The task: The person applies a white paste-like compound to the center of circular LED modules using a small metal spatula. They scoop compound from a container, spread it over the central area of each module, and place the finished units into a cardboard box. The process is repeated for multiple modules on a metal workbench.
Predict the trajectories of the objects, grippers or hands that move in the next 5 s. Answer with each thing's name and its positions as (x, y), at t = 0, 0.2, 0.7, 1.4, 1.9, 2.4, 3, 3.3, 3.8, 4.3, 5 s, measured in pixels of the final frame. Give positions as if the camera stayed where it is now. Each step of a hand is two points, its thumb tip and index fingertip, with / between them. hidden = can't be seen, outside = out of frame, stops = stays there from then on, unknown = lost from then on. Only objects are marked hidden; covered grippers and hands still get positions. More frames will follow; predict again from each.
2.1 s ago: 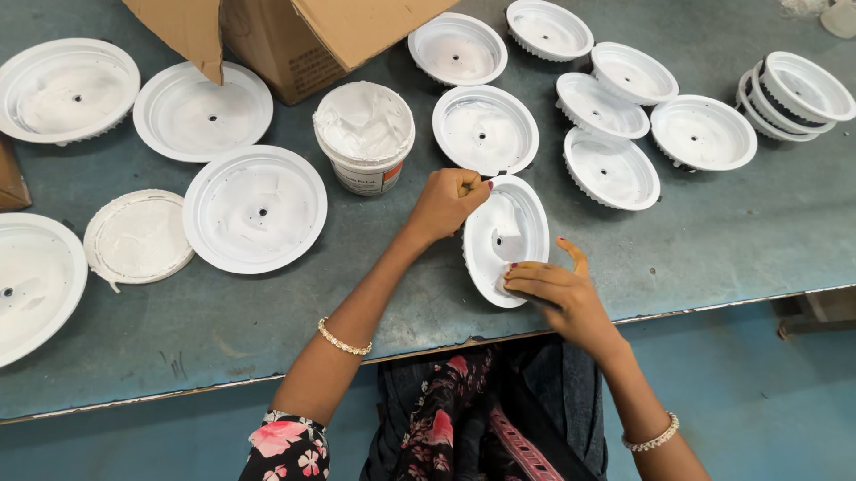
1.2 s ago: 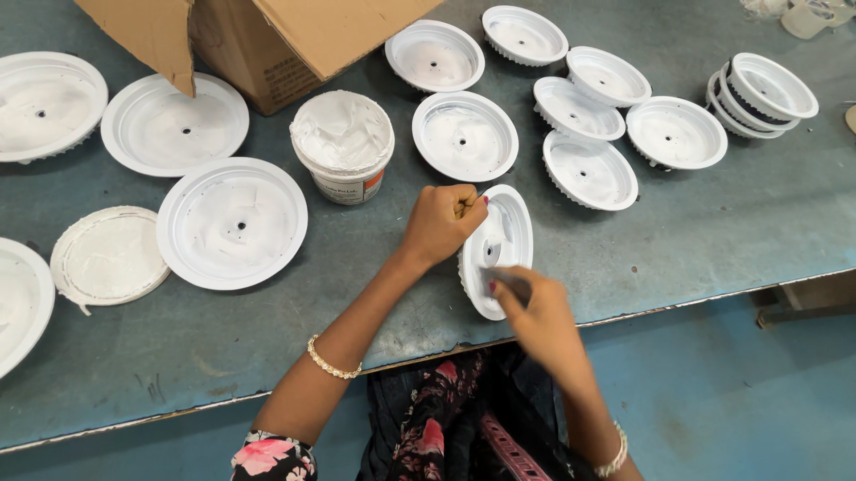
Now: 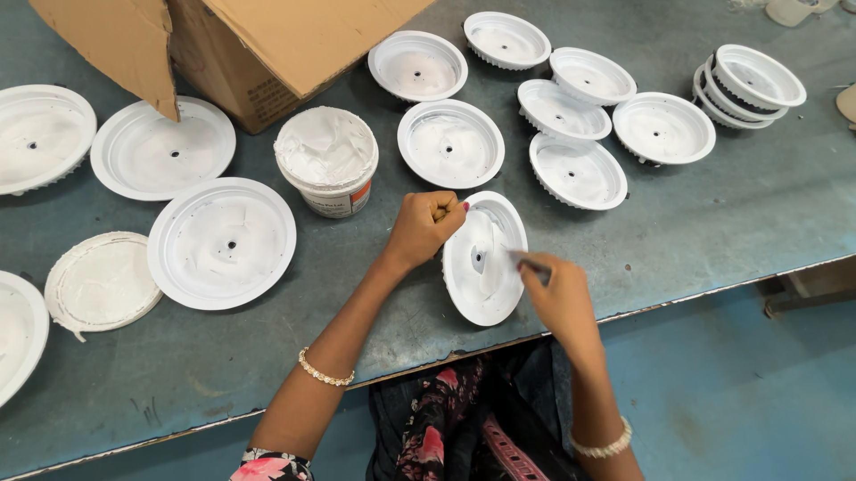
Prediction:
small metal spatula: (530, 263) (516, 237) (477, 271) (492, 309) (483, 260) (507, 247) (510, 252) (500, 299) (510, 313) (491, 301) (510, 277)
right hand: (524, 269)/(518, 254) (510, 242)/(514, 241) (477, 281)/(458, 248) (501, 317)/(469, 295) (490, 268)/(469, 248) (503, 248)/(489, 231) (512, 255)/(502, 238) (504, 307)/(486, 293) (506, 319)/(488, 301) (490, 310)/(488, 284) (516, 284)/(506, 266)

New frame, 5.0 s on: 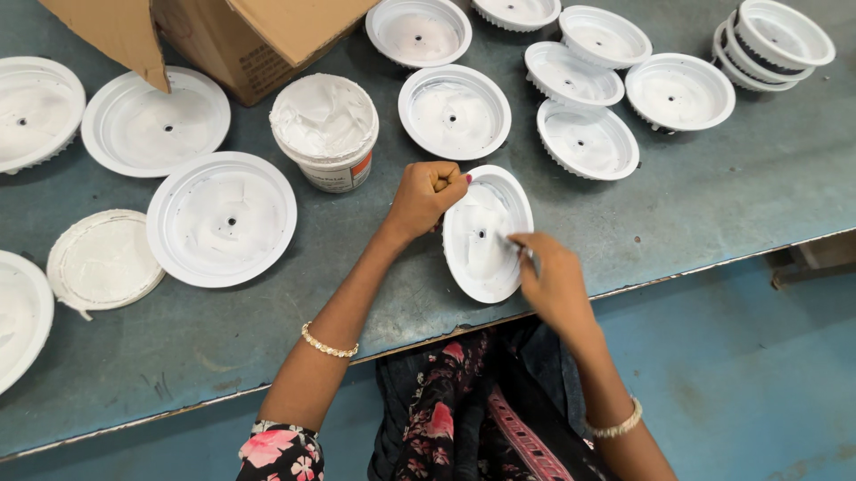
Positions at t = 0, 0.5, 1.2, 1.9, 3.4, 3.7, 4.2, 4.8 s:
small metal spatula: (516, 249) (511, 204) (508, 194) (483, 237) (518, 264) (511, 255) (525, 238) (501, 228)
right hand: (523, 255)/(513, 236) (515, 214)/(511, 193) (502, 203)/(509, 211) (493, 253)/(468, 216) (514, 269)/(495, 245) (514, 267)/(496, 240) (524, 241)/(515, 220) (499, 229)/(488, 207)

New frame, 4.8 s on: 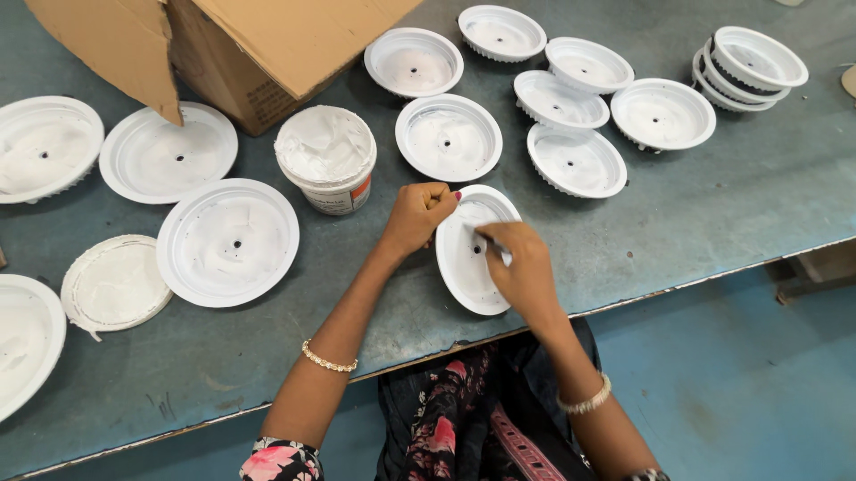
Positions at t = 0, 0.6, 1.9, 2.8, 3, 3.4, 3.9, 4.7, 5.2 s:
small metal spatula: (494, 246) (648, 232) (772, 225) (784, 220) (774, 213) (752, 224) (780, 205) (329, 164) (318, 153)
round white LED module: (479, 250) (484, 246) (683, 204) stops
round white LED module: (760, 57) (760, 57) (760, 57) (765, 69) (844, 31) (636, 225) (490, 268) (499, 278) (497, 276)
left hand: (458, 194)/(447, 218) (466, 209)/(451, 213) (714, 250)/(711, 266) (773, 82)/(766, 66) (826, 58)/(813, 43) (602, 219)/(609, 208) (442, 239)/(435, 233) (451, 261)/(449, 260) (449, 259)/(444, 259)
right hand: (492, 246)/(480, 226) (645, 239)/(649, 233) (780, 233)/(779, 227) (794, 226)/(792, 213) (785, 222)/(779, 211) (762, 232)/(758, 230) (786, 210)/(792, 202) (338, 172)/(323, 160) (313, 168)/(300, 128)

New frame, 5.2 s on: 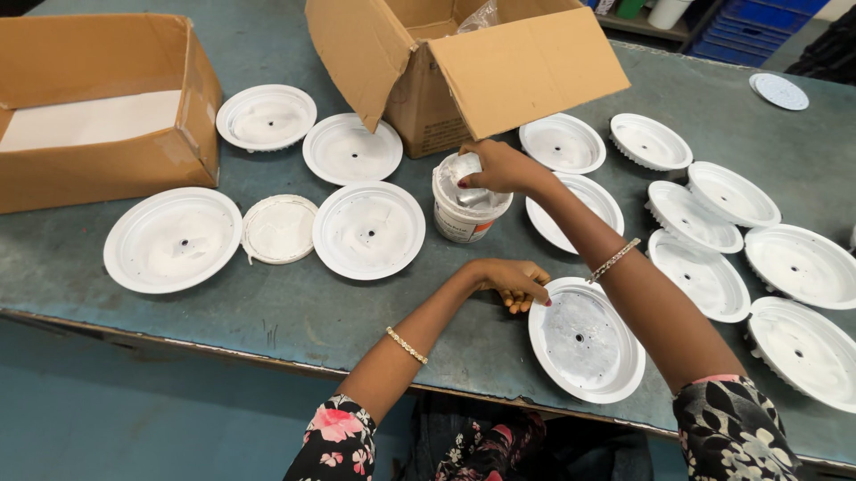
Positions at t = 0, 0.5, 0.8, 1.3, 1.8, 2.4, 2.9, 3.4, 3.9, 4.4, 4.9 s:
small metal spatula: (469, 178) (474, 166) (467, 179) (480, 165) (562, 187) (590, 325) (604, 351) (491, 176) (472, 185) (508, 158) (510, 150)
round white LED module: (586, 339) (587, 340) (587, 340) (586, 339) (593, 336) (590, 330) (590, 333) (568, 312) stops
left hand: (547, 305)/(540, 304) (547, 305)/(540, 304) (547, 305)/(539, 303) (546, 305)/(540, 304) (549, 299)/(544, 302) (562, 282)/(552, 300) (570, 283)/(555, 300) (559, 264)/(529, 266) stops
right hand: (462, 188)/(463, 155) (470, 172)/(483, 145) (463, 187)/(472, 159) (479, 166)/(485, 146) (570, 195)/(571, 180) (601, 343)/(592, 311) (616, 379)/(602, 345) (501, 183)/(488, 172) (493, 180)/(473, 175) (512, 158)/(502, 150) (514, 150)/(505, 140)

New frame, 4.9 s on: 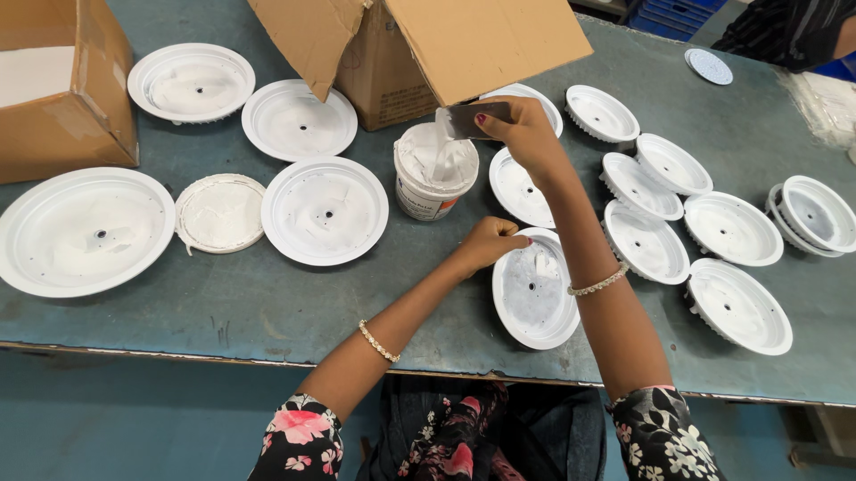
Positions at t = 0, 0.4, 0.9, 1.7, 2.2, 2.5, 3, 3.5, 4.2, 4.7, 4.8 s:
small metal spatula: (475, 120) (508, 131) (603, 225) (540, 302) (579, 271) (573, 254) (548, 288) (561, 326) (551, 318) (571, 295) (563, 307)
round white LED module: (535, 287) (537, 285) (534, 283) (536, 279) (549, 280) stops
left hand: (528, 241)/(497, 245) (526, 241)/(498, 247) (509, 224)/(505, 244) (517, 232)/(499, 247) (539, 239)/(522, 254) (545, 241)/(531, 255) (541, 233)/(528, 248) (535, 231)/(544, 225) (541, 236)/(526, 251) stops
right hand: (480, 120)/(469, 109) (519, 132)/(508, 122) (623, 232)/(614, 218) (537, 322)/(540, 295) (581, 263)/(584, 280) (572, 252)/(576, 259) (547, 288)/(535, 263) (574, 333)/(547, 313) (543, 320)/(545, 312) (572, 295)/(563, 275) (563, 314)/(553, 293)

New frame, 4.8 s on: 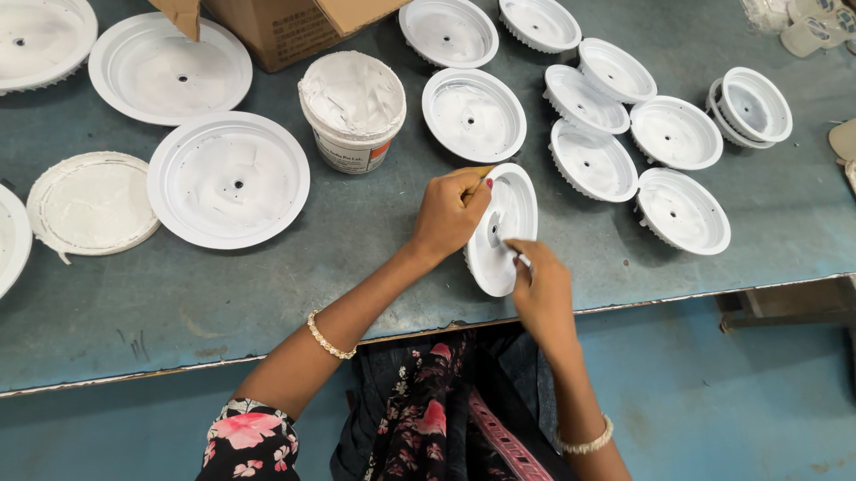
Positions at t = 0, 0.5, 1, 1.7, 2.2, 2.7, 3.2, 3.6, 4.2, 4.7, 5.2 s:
small metal spatula: (519, 257) (515, 233) (534, 218) (523, 230) (537, 215) (534, 259) (520, 237) (513, 284) (380, 79) (359, 99) (404, 57)
left hand: (485, 186)/(469, 204) (492, 186)/(469, 204) (490, 187)/(469, 206) (490, 185)/(469, 206) (492, 186)/(469, 206) (492, 187)/(468, 206) (494, 187)/(470, 206) (486, 182)/(493, 178) (488, 183)/(474, 197) (489, 182)/(475, 197) (487, 182)/(491, 179)
right hand: (520, 264)/(508, 244) (516, 236)/(503, 214) (532, 221)/(523, 202) (524, 238)/(520, 213) (540, 221)/(530, 201) (530, 264)/(527, 250) (509, 241)/(510, 227) (521, 295)/(498, 272) (399, 81)/(377, 67) (386, 94)/(357, 88) (416, 60)/(401, 42)

